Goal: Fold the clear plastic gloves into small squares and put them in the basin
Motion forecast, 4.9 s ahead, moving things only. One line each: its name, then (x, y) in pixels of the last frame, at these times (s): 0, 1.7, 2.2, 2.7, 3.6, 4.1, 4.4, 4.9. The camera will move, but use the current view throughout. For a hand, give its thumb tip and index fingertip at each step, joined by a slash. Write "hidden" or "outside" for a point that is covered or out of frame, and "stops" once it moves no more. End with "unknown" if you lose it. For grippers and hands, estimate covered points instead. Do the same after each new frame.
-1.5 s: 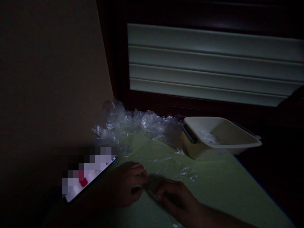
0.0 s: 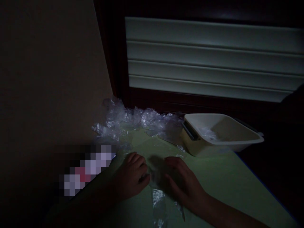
left hand: (149, 175)/(146, 177) (144, 176)/(151, 174) unknown
right hand: (169, 178)/(163, 166) (162, 188)/(156, 187) (163, 187)/(159, 184) (161, 193)/(159, 194) (157, 200)/(152, 197) (153, 221)/(150, 214) (153, 220)/(151, 217) (159, 188)/(159, 192)

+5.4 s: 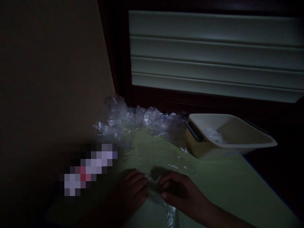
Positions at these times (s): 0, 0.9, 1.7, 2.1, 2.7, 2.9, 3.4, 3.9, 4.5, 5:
left hand: (149, 191)/(149, 193) (147, 188)/(149, 189) (147, 188)/(150, 187) (143, 189)/(151, 187) (146, 189)/(152, 186) (147, 189)/(152, 186) (150, 194)/(156, 190) stops
right hand: (160, 197)/(160, 190) (165, 190)/(161, 189) (160, 189)/(154, 185) (162, 189)/(152, 180) (169, 179)/(159, 174) (172, 173)/(164, 168) (176, 201)/(162, 199) (169, 193)/(164, 197) (168, 223)/(163, 204) (167, 201)/(165, 207)

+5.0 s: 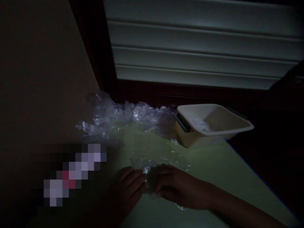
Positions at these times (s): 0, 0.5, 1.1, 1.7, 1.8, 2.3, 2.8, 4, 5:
clear plastic glove: (150, 170) (151, 168) (150, 167) (148, 164) (149, 164) (148, 165) (148, 166) (158, 164) (157, 163)
left hand: (142, 190)/(147, 186) (144, 191)/(150, 186) (145, 187)/(148, 184) (147, 190)/(152, 185) (146, 189)/(153, 185) (145, 188)/(152, 185) (144, 190)/(151, 186) (159, 188)/(155, 192) (159, 189)/(163, 190)
right hand: (158, 194)/(156, 200) (154, 168)/(154, 171) (160, 182)/(152, 182) (158, 183)/(144, 179) (160, 181)/(144, 177) (160, 171)/(146, 165) (164, 159)/(152, 156) (171, 178)/(166, 178) (172, 176)/(162, 169)

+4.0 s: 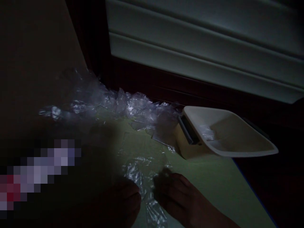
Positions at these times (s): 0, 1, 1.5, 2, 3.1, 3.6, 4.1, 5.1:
clear plastic glove: (146, 176) (146, 175) (146, 174) (147, 173) (149, 173) (150, 174) (151, 174) (159, 172)
left hand: (142, 209)/(136, 212) (142, 214)/(146, 214) (145, 217)/(148, 214) unknown
right hand: (160, 204)/(154, 199) (161, 200)/(150, 189) (162, 195)/(157, 189) (158, 193)/(153, 190) (169, 193)/(162, 192) (164, 202)/(158, 199) (166, 209)/(161, 205) (187, 188)/(183, 188)

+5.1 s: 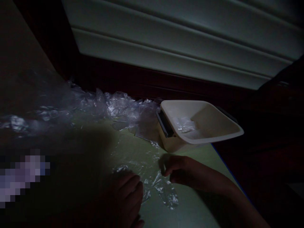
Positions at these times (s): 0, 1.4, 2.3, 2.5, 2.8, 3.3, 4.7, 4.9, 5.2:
clear plastic glove: (142, 170) (141, 171) (138, 183) (132, 187) (126, 189) (126, 187) (123, 191) stops
left hand: (148, 218)/(144, 197) (152, 225)/(153, 201) (138, 213)/(132, 191) unknown
right hand: (169, 181)/(165, 182) (166, 168)/(158, 165) (166, 177)/(151, 173) (162, 178)/(147, 174) (151, 155)/(144, 153) (137, 153)/(138, 150) (151, 159)/(148, 161) (153, 159)/(149, 162) (152, 166)/(147, 170)

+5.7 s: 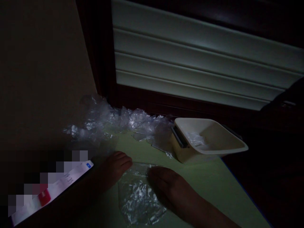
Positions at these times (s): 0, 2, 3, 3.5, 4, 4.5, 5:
clear plastic glove: (143, 192) (141, 188) (141, 181) (145, 180) (144, 180) (139, 180) (141, 175)
left hand: (128, 164)/(131, 168) (126, 169)/(131, 174) (128, 163)/(130, 163) (127, 167)/(132, 167) (130, 168)/(130, 173) (127, 166)/(130, 170) (128, 179)/(132, 181)
right hand: (157, 189)/(145, 177) (162, 167)/(158, 166) (161, 168)/(156, 155) (165, 166)/(160, 165) (166, 172)/(153, 161) (144, 207)/(141, 175) (149, 191)/(145, 169)

